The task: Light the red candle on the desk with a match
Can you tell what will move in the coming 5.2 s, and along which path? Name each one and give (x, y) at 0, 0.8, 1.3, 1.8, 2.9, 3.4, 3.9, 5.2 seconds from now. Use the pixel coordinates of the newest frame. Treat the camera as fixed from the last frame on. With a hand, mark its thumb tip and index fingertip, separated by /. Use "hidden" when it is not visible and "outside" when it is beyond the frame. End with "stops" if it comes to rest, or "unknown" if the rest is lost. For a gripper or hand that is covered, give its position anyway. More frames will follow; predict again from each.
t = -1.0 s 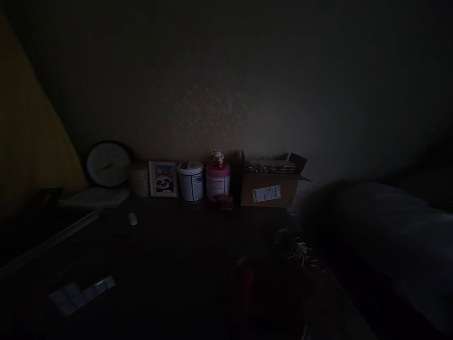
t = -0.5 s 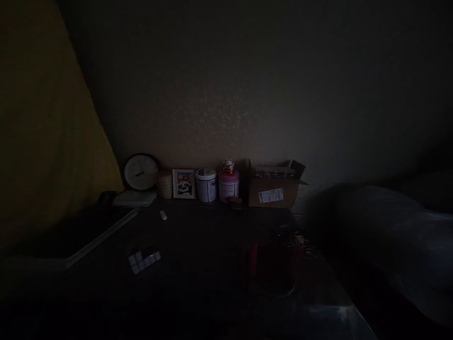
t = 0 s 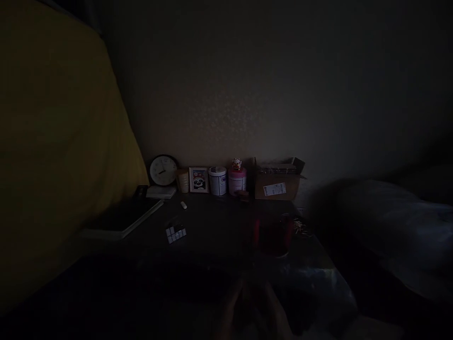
small reddish matchbox: (244, 304) (253, 310) (253, 312) (247, 316) (248, 317) (243, 306) (241, 301) hidden
left hand: (237, 287)/(244, 282) (247, 287)/(259, 294) (250, 292)/(258, 297) (246, 291)/(250, 300) (249, 289)/(251, 285) (244, 287)/(248, 279) (243, 286)/(247, 276) unknown
right hand: (252, 299)/(249, 280) (261, 287)/(259, 292) (264, 286)/(260, 288) unknown

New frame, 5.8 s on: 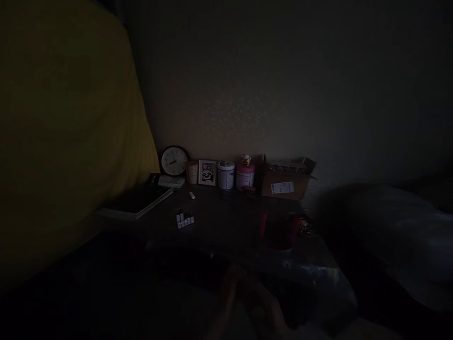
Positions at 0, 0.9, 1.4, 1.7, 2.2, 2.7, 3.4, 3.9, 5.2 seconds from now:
left hand: (236, 276)/(239, 274) (251, 276)/(253, 271) (250, 276)/(253, 268) (250, 277)/(252, 268) (251, 278)/(253, 269) (250, 286)/(254, 276) (250, 289)/(251, 276) (248, 294)/(251, 283) (246, 275)/(246, 268)
right hand: (248, 297)/(241, 295) (272, 270)/(268, 271) (268, 273)/(265, 271) (268, 275)/(264, 270) (267, 274)/(264, 270) (271, 275)/(267, 273) (271, 273)/(265, 273) (271, 287)/(265, 288) (287, 271)/(282, 267)

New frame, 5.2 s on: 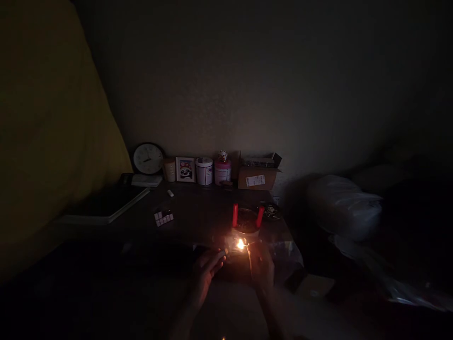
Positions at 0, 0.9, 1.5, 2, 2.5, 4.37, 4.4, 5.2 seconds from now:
small reddish matchbox: (218, 262) (204, 248) stops
wooden matchstick: (245, 246) (249, 229) (248, 225) (246, 222) (242, 214) (239, 204) (239, 204) hidden
left hand: (217, 255)/(219, 250) (206, 235)/(207, 232) stops
right hand: (251, 247)/(248, 245) (255, 231)/(253, 232) (253, 227)/(251, 227) (252, 223)/(250, 224) (249, 218)/(248, 218) (244, 205)/(243, 206) (244, 205)/(243, 206) (288, 212)/(286, 216)

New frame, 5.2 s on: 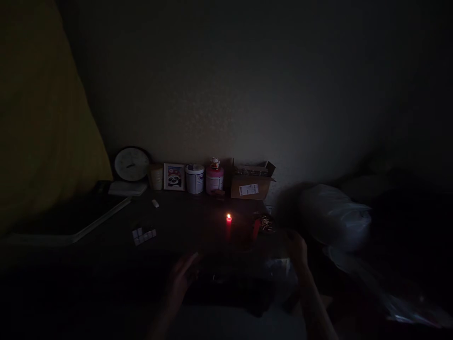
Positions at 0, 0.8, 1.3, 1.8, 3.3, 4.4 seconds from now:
small reddish matchbox: (191, 271) (202, 272) (209, 272) (217, 280) (212, 282) (212, 280)
left hand: (194, 259)/(195, 253) (199, 259)/(198, 256) (209, 268)/(207, 267) (218, 281)/(217, 276) (205, 273)/(210, 279) (210, 271)/(214, 281)
right hand: (287, 228)/(283, 231) (268, 211)/(268, 212) (241, 260)/(236, 268) (222, 279)/(220, 279) (214, 288)/(215, 279) (214, 287)/(213, 278)

